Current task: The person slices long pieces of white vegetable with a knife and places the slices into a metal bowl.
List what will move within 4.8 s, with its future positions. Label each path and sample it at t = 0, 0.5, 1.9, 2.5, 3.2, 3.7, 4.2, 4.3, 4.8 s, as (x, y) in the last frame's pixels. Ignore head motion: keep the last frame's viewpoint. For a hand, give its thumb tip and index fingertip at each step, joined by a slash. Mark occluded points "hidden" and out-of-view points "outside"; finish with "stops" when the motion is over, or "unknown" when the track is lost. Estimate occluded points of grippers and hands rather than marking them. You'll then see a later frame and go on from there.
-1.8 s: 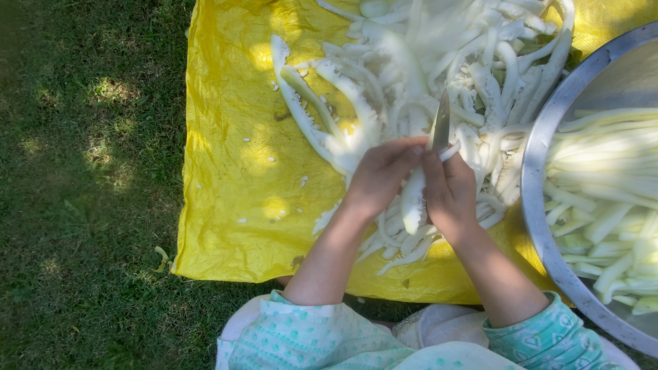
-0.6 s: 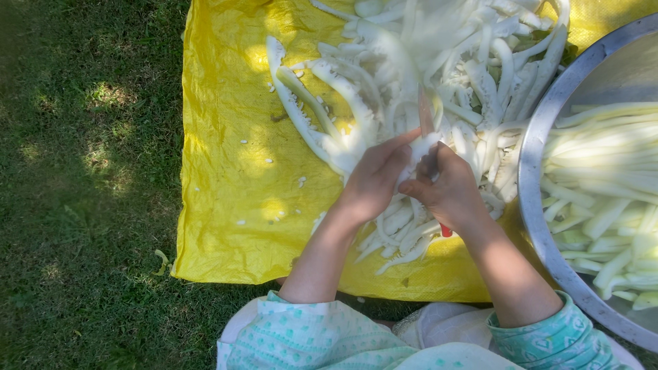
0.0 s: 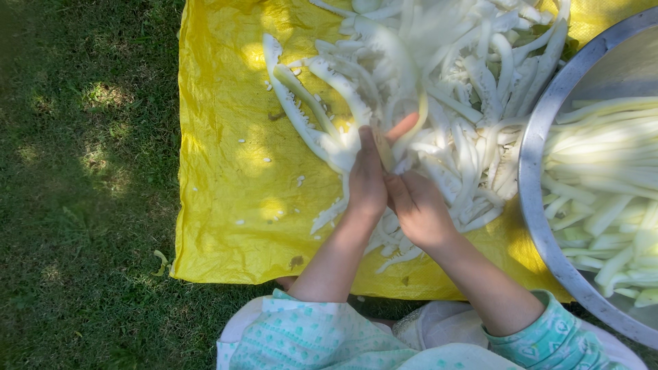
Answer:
red-handled knife: (389, 164) (451, 175) (461, 141) (434, 140) (431, 147) (438, 138) (415, 147) (441, 132) (513, 116)
long pale green vegetable strip: (407, 137) (407, 128) (437, 143) (414, 144) (410, 140) (414, 143) (408, 143) (412, 143) (443, 147)
left hand: (360, 131)/(411, 119) (405, 141)/(417, 133) (418, 169)/(417, 173) (406, 157)/(424, 134) (405, 151)/(420, 131) (404, 159)/(420, 134) (401, 157)/(414, 132) (403, 158)/(419, 137) (415, 169)/(426, 163)
right hand: (391, 175)/(393, 198) (509, 122)/(456, 162) (433, 141)/(424, 142) (431, 148)/(438, 150) (430, 155)/(437, 161) (436, 143)/(440, 141) (416, 158)/(420, 159) (440, 138)/(443, 144) (492, 107)/(483, 114)

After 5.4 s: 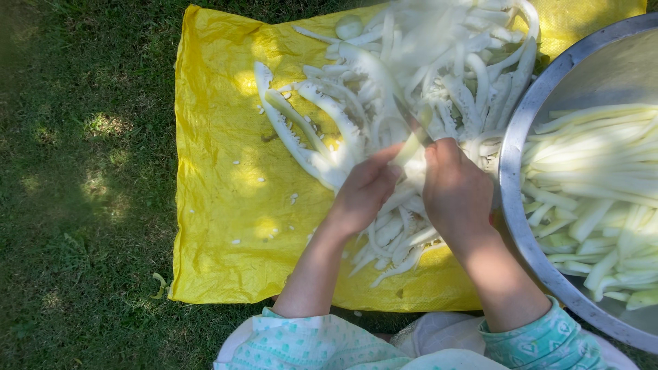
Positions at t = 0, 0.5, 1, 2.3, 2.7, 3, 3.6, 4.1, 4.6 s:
red-handled knife: (429, 145) (412, 158) (459, 148) (458, 148) (411, 171) (407, 173) (454, 146) (423, 160) (423, 157)
long pale green vegetable strip: (404, 154) (409, 146) (427, 156) (421, 157) (408, 150) (406, 148) (431, 154) (413, 150) (417, 149)
left hand: (398, 169)/(409, 146) (395, 172)/(409, 146) (408, 180)/(416, 164) (407, 184)/(422, 169) (400, 179)/(413, 159) (398, 181)/(412, 157) (408, 182)/(426, 174) (393, 173)/(410, 158) (392, 175)/(406, 157)
right hand: (430, 150)/(434, 153) (411, 165)/(420, 168) (442, 140)/(446, 149) (446, 138)/(442, 150) (412, 176)/(416, 186) (404, 172)/(411, 184) (445, 138)/(446, 164) (419, 160)/(429, 173) (418, 157)/(426, 166)

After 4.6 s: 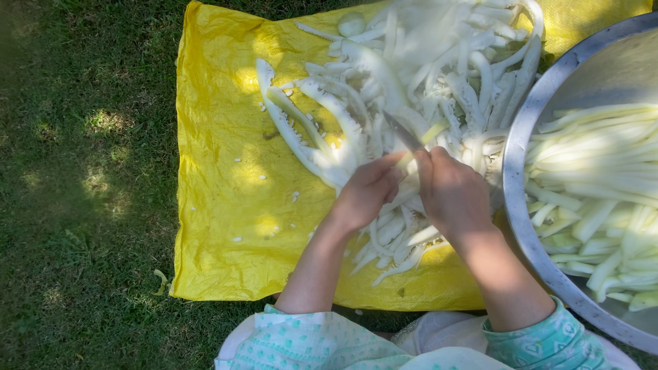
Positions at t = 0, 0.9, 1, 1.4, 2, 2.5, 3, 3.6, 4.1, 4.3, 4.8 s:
red-handled knife: (424, 154) (448, 152) (443, 151) (428, 170) (416, 164) (469, 141) (435, 156) (434, 157) (410, 167) (401, 172) (386, 184)
long pale green vegetable strip: (417, 146) (409, 139) (414, 139) (413, 136) (424, 132) (437, 154) (450, 134) (446, 125) (422, 126) (405, 120) (387, 118)
left hand: (392, 172)/(406, 154) (393, 171)/(405, 170) (400, 174)/(413, 160) (395, 168)/(404, 163) (398, 170)/(412, 163) (407, 174)/(423, 170) (401, 180)/(414, 161) (393, 181)/(410, 154) (380, 177)/(404, 142) (372, 179)/(393, 136) (364, 174)/(388, 128)
right hand: (419, 154)/(426, 163) (441, 147)/(451, 163) (436, 148)/(449, 165) (417, 168)/(434, 183) (413, 165)/(425, 178) (452, 133)/(445, 147) (432, 154)/(441, 165) (431, 153)/(440, 168) (409, 172)/(415, 171) (400, 182)/(400, 184) (384, 190)/(387, 183)

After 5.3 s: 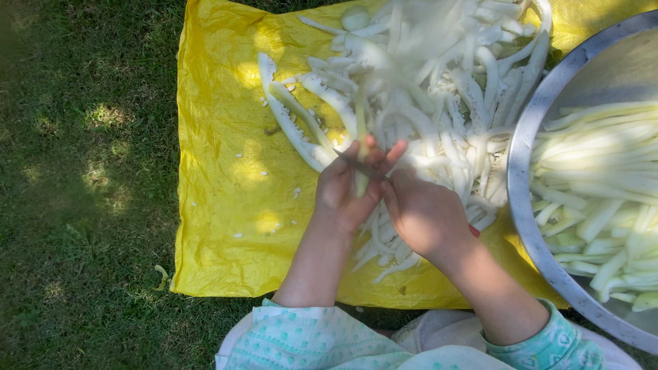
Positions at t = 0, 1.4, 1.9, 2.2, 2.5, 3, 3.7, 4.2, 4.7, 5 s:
red-handled knife: (392, 183) (377, 200) (385, 206) (385, 197) (437, 147) (439, 179) (414, 154) (413, 153) (464, 147) (532, 120)
long pale green vegetable strip: (361, 113) (352, 116) (359, 117) (349, 120) (390, 127) (410, 135) (393, 125) (396, 124) (440, 156) (448, 141)
left hand: (351, 146)/(378, 137) (344, 145)/(355, 161) (349, 144)/(358, 161) (340, 140)/(353, 153) (420, 189)/(428, 157) (417, 215)/(407, 192) (401, 197)/(389, 176) (402, 196)/(387, 181) (421, 206)/(402, 213) (365, 185)/(352, 186)
right hand: (383, 186)/(395, 187) (369, 206)/(378, 198) (360, 216)/(372, 197) (369, 201)/(379, 194) (436, 148)/(415, 155) (497, 113)/(495, 113) (438, 161)/(435, 127) (426, 161)/(406, 152) (452, 124)/(440, 135) (521, 99)/(505, 110)

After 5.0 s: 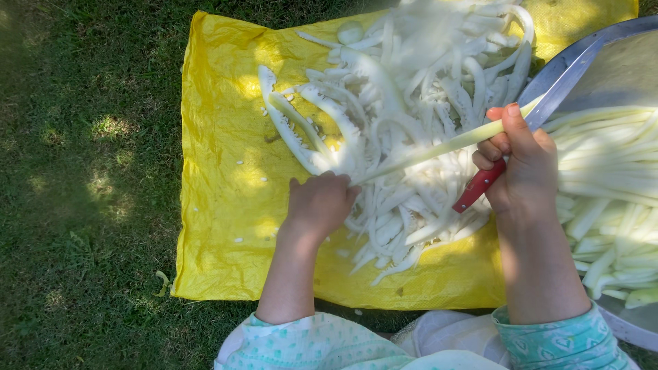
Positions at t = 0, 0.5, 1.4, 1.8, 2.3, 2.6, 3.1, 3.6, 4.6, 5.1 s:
red-handled knife: (524, 125) (478, 143) (432, 171) (436, 170) (446, 155) (479, 157) (444, 163) (465, 147) (461, 147) (448, 161)
long pale green vegetable strip: (442, 147) (422, 145) (404, 172) (414, 176) (421, 167) (445, 165) (441, 161) (455, 150) (444, 152) (441, 159)
left hand: (361, 191)/(349, 192) (392, 169)/(399, 134) (391, 165)/(395, 179) (401, 169)/(400, 190) (396, 170)/(404, 153) (419, 185)/(435, 156) (420, 180)/(428, 150) (418, 176)/(429, 150) (414, 181)/(419, 146) (418, 176)/(432, 148)
right hand: (513, 105)/(498, 116) (455, 128)/(447, 129) (394, 195)/(429, 163) (402, 190)/(431, 154) (434, 162)/(436, 161) (435, 180)/(466, 146) (432, 170)/(432, 155) (465, 158)/(449, 159) (474, 148)/(443, 164) (430, 166)/(435, 165)

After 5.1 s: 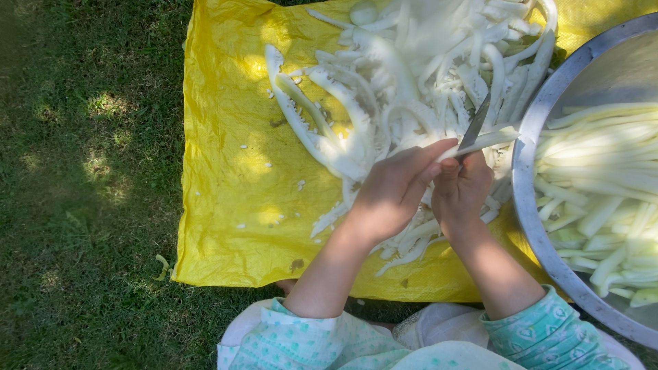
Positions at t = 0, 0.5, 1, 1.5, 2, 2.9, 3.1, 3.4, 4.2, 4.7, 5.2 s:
red-handled knife: (463, 154) (449, 153) (463, 152) (462, 151) (455, 158) (453, 159) (450, 154) (476, 151) (478, 151) (459, 157) (466, 157)
long pale green vegetable strip: (458, 151) (451, 150) (458, 153) (463, 151) (466, 152) (471, 148) (473, 142) (478, 145) (470, 149) (473, 151) (466, 156)
left hand: (435, 169)/(451, 140) (438, 164)/(446, 139) (435, 168)/(450, 145) (442, 167)/(444, 132) (438, 168)/(450, 146) (437, 169)/(446, 143) (440, 165)/(447, 140) (439, 175)/(459, 136) (428, 189)/(431, 146) (438, 179)/(452, 141) (435, 169)/(456, 141)
right hand: (445, 159)/(447, 157) (451, 155)/(435, 164) (447, 161)/(445, 156) (473, 151)/(448, 170) (450, 158)/(439, 168) (450, 157)/(436, 165) (455, 159)/(433, 172) (455, 169)/(457, 148) (498, 152)/(467, 153) (454, 172)/(443, 150) (458, 176)/(448, 157)

